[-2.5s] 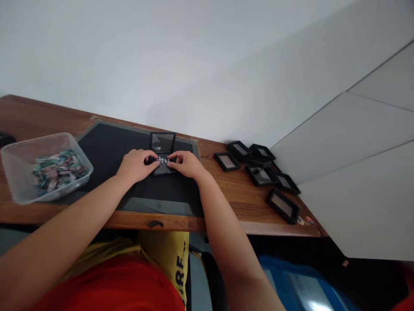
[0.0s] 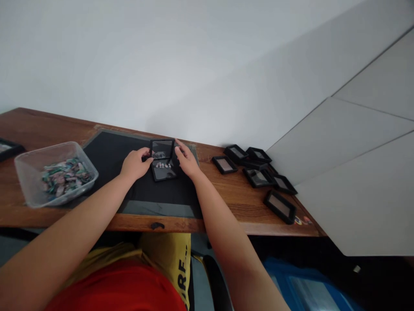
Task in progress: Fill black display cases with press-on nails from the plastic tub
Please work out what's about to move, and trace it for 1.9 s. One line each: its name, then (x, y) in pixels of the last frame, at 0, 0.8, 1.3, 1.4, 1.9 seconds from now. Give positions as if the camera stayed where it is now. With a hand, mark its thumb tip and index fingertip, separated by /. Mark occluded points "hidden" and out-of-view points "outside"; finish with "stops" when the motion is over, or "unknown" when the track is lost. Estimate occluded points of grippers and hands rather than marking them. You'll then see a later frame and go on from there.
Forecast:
left hand: (151, 158)/(153, 154) (147, 155)/(153, 151) (155, 159)/(155, 155) (155, 158)/(155, 155) (166, 174)/(157, 150)
right hand: (175, 147)/(174, 139) (170, 175)/(172, 170) (170, 181)/(170, 177) (170, 180)/(170, 177) (171, 174)/(171, 170)

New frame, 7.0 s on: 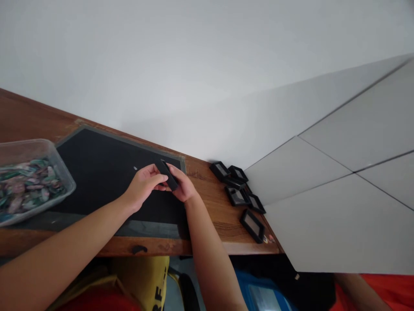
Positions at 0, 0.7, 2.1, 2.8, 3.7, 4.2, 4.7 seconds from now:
black display case: (167, 175) (173, 165) (169, 179) (166, 184) (162, 179) (162, 182) (164, 186)
left hand: (171, 176)/(165, 176) (177, 180)/(174, 164) (170, 179)/(165, 180) (166, 178)/(160, 179) (166, 181)/(164, 186) (166, 193)/(159, 198) (169, 199)/(162, 204)

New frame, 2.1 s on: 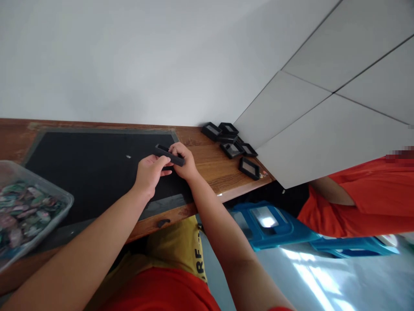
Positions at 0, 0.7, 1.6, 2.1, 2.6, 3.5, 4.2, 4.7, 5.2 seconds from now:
black display case: (169, 156) (168, 162) (163, 158) (164, 161) (167, 164) (179, 170) (183, 181) (185, 186) (196, 189)
left hand: (171, 156)/(166, 158) (166, 156)/(161, 159) (168, 159)/(167, 164) (172, 170)/(167, 177) (177, 175)/(171, 181) (180, 167)/(173, 176) (189, 166)/(179, 176) (194, 169)/(182, 177) (199, 176)/(187, 187)
right hand: (169, 158)/(177, 161) (166, 166)/(162, 163) (171, 162)/(175, 164) (174, 172)/(179, 172) (176, 176)/(182, 178) (176, 178)/(174, 172) (168, 201)/(178, 179) (164, 187)/(175, 181) unknown

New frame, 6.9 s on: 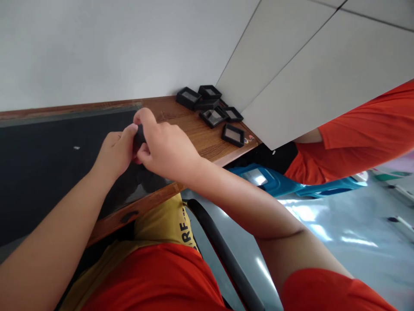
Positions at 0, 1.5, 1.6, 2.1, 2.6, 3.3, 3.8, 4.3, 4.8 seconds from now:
black display case: (139, 140) (148, 146) (149, 144) (143, 142) (148, 144) (145, 152) (147, 150) (149, 151) (153, 158)
left hand: (140, 128)/(135, 153) (150, 145)/(143, 162) (149, 145)/(142, 162) (146, 150)/(149, 161) (150, 157)/(150, 155) (147, 161)/(142, 157) (151, 161)/(142, 158) (155, 160)/(146, 159) (159, 191)/(155, 131)
right hand: (149, 142)/(137, 122) (158, 153)/(146, 139) (159, 150)/(148, 135) (145, 154)/(159, 159) (149, 155)/(149, 163) (144, 171)/(151, 169) (145, 170)/(151, 167) (148, 169)/(152, 173) (159, 150)/(160, 170)

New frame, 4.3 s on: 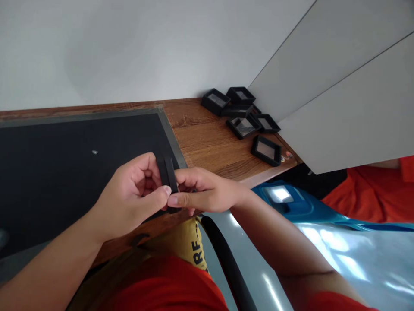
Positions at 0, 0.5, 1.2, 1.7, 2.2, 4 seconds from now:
black display case: (168, 177) (171, 192) outside outside outside outside
left hand: (174, 188)/(163, 187) (175, 230)/(179, 161) outside unknown
right hand: (165, 204)/(168, 202) (183, 195)/(179, 207) outside outside unknown

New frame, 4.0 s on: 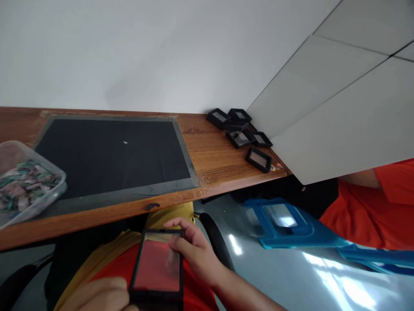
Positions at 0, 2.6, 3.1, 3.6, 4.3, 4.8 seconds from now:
black display case: (158, 268) (151, 159) stops
right hand: (169, 241)/(166, 228) (185, 168)/(181, 165) (183, 173)/(181, 167) (183, 173)/(185, 165) (178, 175)/(180, 163) (178, 175)/(180, 164)

